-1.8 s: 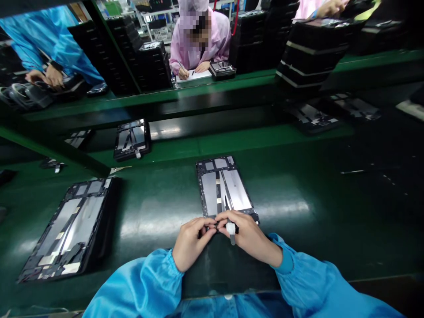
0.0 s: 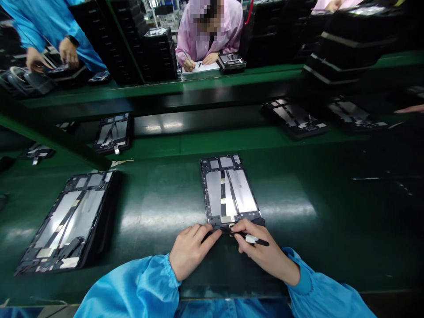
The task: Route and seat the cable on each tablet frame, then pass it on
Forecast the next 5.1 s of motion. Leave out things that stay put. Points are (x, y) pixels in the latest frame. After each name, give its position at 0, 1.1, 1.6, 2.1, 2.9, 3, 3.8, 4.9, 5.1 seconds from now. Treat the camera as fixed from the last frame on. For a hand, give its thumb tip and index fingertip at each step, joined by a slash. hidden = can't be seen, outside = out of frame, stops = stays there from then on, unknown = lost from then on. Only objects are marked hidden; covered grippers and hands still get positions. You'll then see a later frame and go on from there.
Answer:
black tweezers with white label: (248, 238) (246, 242) (260, 241) (252, 254) (229, 204) (228, 204) (228, 204) (248, 210) (248, 211)
left hand: (211, 240)/(219, 230) (210, 241)/(217, 233) (221, 272)/(231, 265) (226, 284)/(239, 280) (212, 241)/(216, 236) (212, 241)/(216, 236) (209, 241)/(218, 234) (207, 239)/(221, 230) (210, 239)/(224, 229)
right hand: (236, 233)/(235, 236) (235, 240)/(228, 238) (242, 243)/(243, 246) (237, 257)/(244, 263) (215, 215)/(222, 213) (214, 215)/(222, 213) (214, 214)/(220, 214) (234, 213)/(239, 218) (234, 212)/(238, 218)

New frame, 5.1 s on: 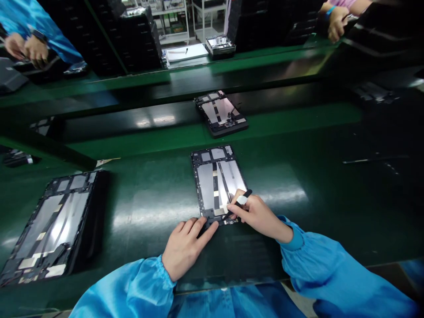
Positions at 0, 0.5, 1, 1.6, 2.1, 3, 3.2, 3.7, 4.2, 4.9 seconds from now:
black tweezers with white label: (240, 202) (246, 189) (230, 136) (241, 141) (272, 218) (235, 226) (233, 226) (227, 232) (228, 228) (251, 233)
open tablet frame: (220, 184) (211, 187) (143, 124) (109, 120) stops
open tablet frame: (221, 113) (221, 113) (221, 113) (210, 130) (225, 191) (227, 190) (227, 190) (226, 188) (224, 186) (223, 187)
left hand: (203, 233)/(217, 222) (212, 235)/(214, 225) (153, 150)/(160, 142) (190, 154)/(188, 143) (206, 235)/(203, 207) (216, 231)/(218, 226) (216, 232)/(216, 233) (208, 240)/(215, 230) (205, 240)/(217, 231) (206, 237)/(216, 228)
right hand: (226, 205)/(230, 210) (232, 185)/(231, 193) (226, 133)/(222, 129) (234, 140)/(235, 132) (257, 222)/(254, 203) (222, 224)/(215, 222) (222, 226)/(214, 222) (228, 228)/(210, 224) (227, 227)/(212, 221) (237, 230)/(231, 230)

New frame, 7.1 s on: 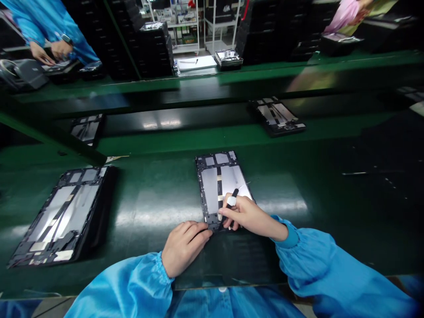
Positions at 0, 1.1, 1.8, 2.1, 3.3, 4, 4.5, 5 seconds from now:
black tweezers with white label: (231, 203) (235, 203) (249, 209) (249, 209) (241, 190) (245, 131) (258, 191) (261, 230)
open tablet frame: (223, 190) (223, 188) (224, 189) (225, 189) (207, 182) (160, 119) stops
open tablet frame: (277, 116) (277, 116) (277, 116) (277, 116) (277, 116) (229, 112) (228, 168) (223, 189)
left hand: (207, 236)/(211, 232) (203, 237)/(215, 232) (205, 237)/(215, 231) (206, 236)/(215, 231) (213, 223)/(217, 211) (207, 145)/(213, 131) (206, 205)/(203, 180) (208, 230)/(208, 221)
right hand: (214, 211)/(222, 214) (222, 208)/(227, 212) (234, 212)/(237, 216) (234, 211)/(237, 217) (231, 185)/(227, 190) (248, 131)/(248, 126) (247, 199)/(248, 180) (243, 225)/(240, 215)

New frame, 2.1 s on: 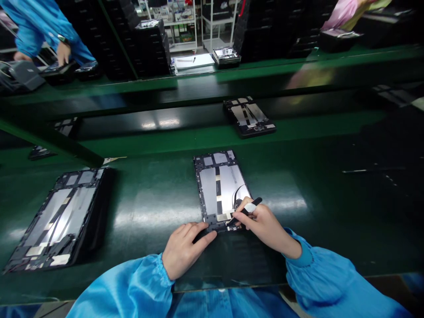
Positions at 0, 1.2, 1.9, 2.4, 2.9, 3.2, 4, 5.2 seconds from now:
black tweezers with white label: (248, 209) (240, 190) (244, 130) (257, 191) (260, 231) (227, 231) (228, 223) (223, 224)
open tablet frame: (223, 190) (204, 184) (155, 119) stops
open tablet frame: (249, 117) (249, 117) (225, 114) (224, 170) (220, 190) (221, 191) (221, 188) (221, 186)
left hand: (204, 237)/(214, 232) (212, 224)/(216, 211) (205, 145)/(211, 130) (205, 206)/(201, 181) (206, 231)/(206, 222) (209, 229)/(209, 229) (208, 225)/(211, 219) (198, 236)/(211, 227)
right hand: (233, 212)/(236, 217) (230, 185)/(226, 190) (246, 130)/(246, 124) (246, 199)/(247, 180) (242, 226)/(238, 216) (219, 225)/(211, 226) (217, 221)/(212, 219) (217, 222)/(208, 216)

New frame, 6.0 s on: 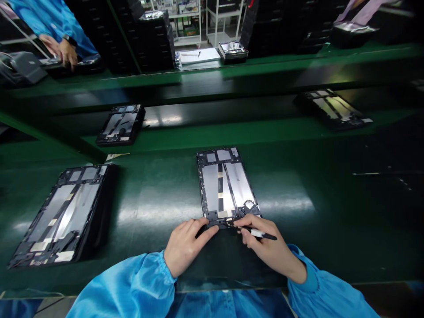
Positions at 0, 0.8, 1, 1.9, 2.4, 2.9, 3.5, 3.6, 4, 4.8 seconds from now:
black tweezers with white label: (254, 232) (246, 241) (266, 232) (259, 226) (232, 201) (231, 202) (233, 201) (243, 202) (249, 206) (248, 206)
left hand: (205, 233)/(216, 226) (205, 243)/(216, 233) (213, 267)/(223, 258) (217, 268)/(232, 269) (205, 236)/(212, 230) (205, 235)/(211, 230) (203, 237)/(215, 229) (203, 237)/(215, 229) (203, 235)/(214, 228) (210, 233)/(223, 224)
right hand: (243, 228)/(236, 229) (233, 239)/(226, 237) (244, 231)/(240, 233) (237, 231)/(243, 236) (217, 209)/(223, 211) (217, 210)/(222, 212) (220, 208)/(225, 211) (227, 206)/(231, 211) (233, 208)/(236, 214) (233, 208)/(238, 215)

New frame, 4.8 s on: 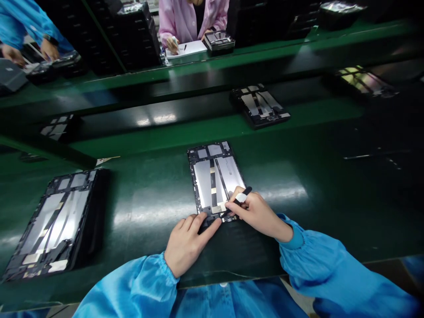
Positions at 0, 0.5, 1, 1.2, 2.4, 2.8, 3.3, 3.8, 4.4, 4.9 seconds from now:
black tweezers with white label: (240, 200) (275, 170) (283, 127) (269, 117) (232, 217) (226, 218) (223, 221) (221, 226) (241, 226) (250, 221)
open tablet frame: (217, 182) (217, 183) (171, 92) (119, 120) stops
open tablet frame: (260, 104) (260, 104) (260, 104) (267, 75) (216, 183) stops
left hand: (204, 230)/(217, 220) (226, 220)/(228, 204) (190, 136)/(197, 126) (219, 137)/(227, 125) (206, 209)/(208, 211) (207, 221)/(208, 213) (206, 224)/(206, 226) (195, 234)/(206, 223) stops
right hand: (225, 203)/(230, 209) (264, 161)/(256, 159) (280, 125)/(282, 116) (268, 120)/(271, 110) (220, 215)/(211, 207) (214, 217)/(207, 211) (214, 220)/(203, 214) (219, 220)/(201, 216) (228, 224)/(218, 218) (236, 219)/(229, 220)

